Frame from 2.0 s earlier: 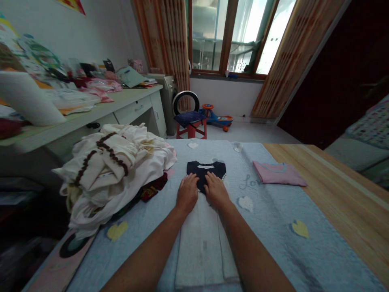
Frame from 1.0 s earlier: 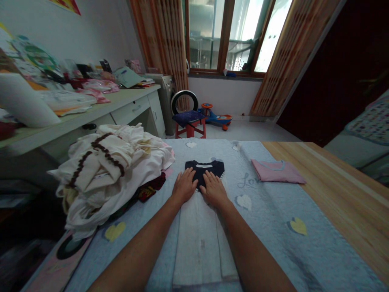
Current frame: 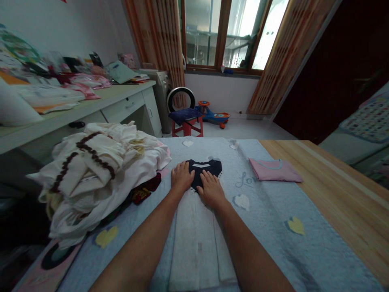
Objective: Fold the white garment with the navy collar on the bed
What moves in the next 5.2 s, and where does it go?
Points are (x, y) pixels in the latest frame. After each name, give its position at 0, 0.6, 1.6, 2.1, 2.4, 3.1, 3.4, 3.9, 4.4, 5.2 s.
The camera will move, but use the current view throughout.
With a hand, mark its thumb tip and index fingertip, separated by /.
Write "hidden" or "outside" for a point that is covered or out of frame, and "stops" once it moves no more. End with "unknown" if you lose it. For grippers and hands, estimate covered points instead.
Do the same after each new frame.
left hand: (192, 171)/(189, 163) (192, 170)/(186, 162) (188, 172)/(191, 166) (189, 171)/(188, 164) (191, 171)/(187, 163) (190, 172)/(192, 172) (190, 173)/(191, 172) (190, 175)/(192, 173) (190, 175)/(192, 168) (191, 182)/(194, 180)

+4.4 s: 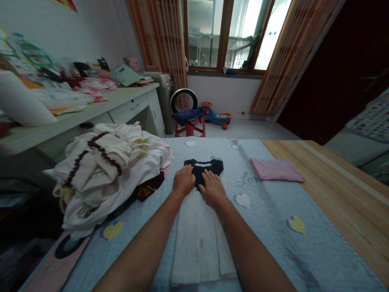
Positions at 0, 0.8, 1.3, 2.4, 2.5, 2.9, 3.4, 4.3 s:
left hand: (192, 174)/(194, 167) (193, 180)/(196, 178) (199, 197)/(200, 184) (197, 197)/(198, 191) (195, 196)/(197, 190) (194, 196)/(194, 184) (194, 196)/(190, 182) (195, 196)/(195, 183)

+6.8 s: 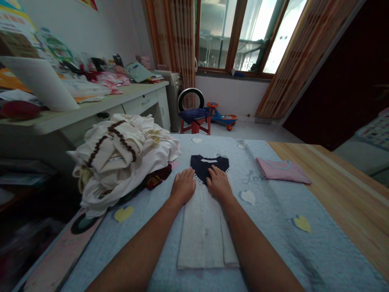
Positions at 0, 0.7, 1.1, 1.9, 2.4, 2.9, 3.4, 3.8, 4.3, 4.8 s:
left hand: (194, 180)/(195, 171) (195, 182)/(197, 173) (194, 186)/(199, 181) (194, 200)/(199, 193) (197, 219)/(201, 193) (197, 229)/(201, 195) (196, 204)/(199, 190) (200, 211)/(200, 193) (205, 218)/(203, 197) (209, 224)/(205, 199)

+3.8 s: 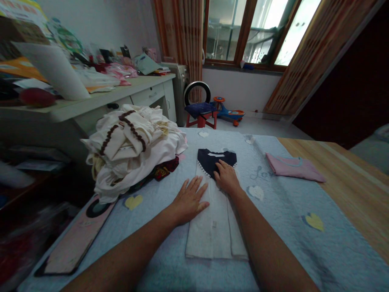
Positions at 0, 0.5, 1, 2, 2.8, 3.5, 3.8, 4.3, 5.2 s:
left hand: (207, 203)/(207, 186) (212, 210)/(210, 190) (217, 217)/(213, 192) (209, 200)/(209, 186) (200, 189)/(205, 180) (203, 187)/(211, 180) (208, 183)/(211, 180) (207, 182)/(210, 173) (207, 181)/(207, 171)
right hand: (215, 172)/(215, 163) (215, 172)/(215, 164) (216, 172)/(215, 164) (216, 177)/(212, 171) (210, 190)/(205, 188) (207, 217)/(204, 202) (208, 227)/(203, 201) (203, 225)/(195, 209) (204, 264)/(186, 251)

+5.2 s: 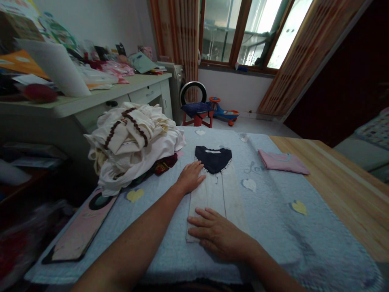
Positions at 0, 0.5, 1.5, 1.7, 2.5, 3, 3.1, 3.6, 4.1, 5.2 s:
left hand: (204, 176)/(204, 166) (204, 177)/(207, 170) (207, 182)/(211, 176) (209, 181)/(215, 175) (223, 181)/(226, 176) (221, 179)/(225, 175) stops
right hand: (203, 245)/(186, 236) (211, 229)/(197, 227) (224, 212)/(214, 205) (228, 196)/(223, 183) (230, 185)/(224, 183) (224, 186)/(224, 174) (224, 189)/(223, 175) (223, 198)/(220, 183) (225, 212)/(219, 195) (231, 218)/(222, 207)

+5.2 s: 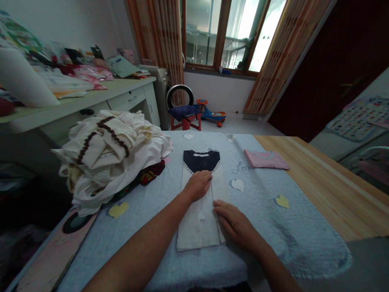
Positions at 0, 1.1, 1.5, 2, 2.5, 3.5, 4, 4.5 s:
left hand: (209, 183)/(213, 179) (208, 182)/(213, 177) (208, 181)/(214, 178) (207, 181)/(213, 177) (207, 182)/(213, 178) (207, 183)/(213, 178) (207, 181)/(212, 177) (198, 174)/(201, 168)
right hand: (221, 220)/(212, 210) (218, 182)/(215, 173) (218, 173)/(216, 167) (212, 168)/(213, 160) (210, 162)/(214, 155) (209, 162)/(211, 154) (208, 161)/(211, 154) (207, 161)/(206, 159)

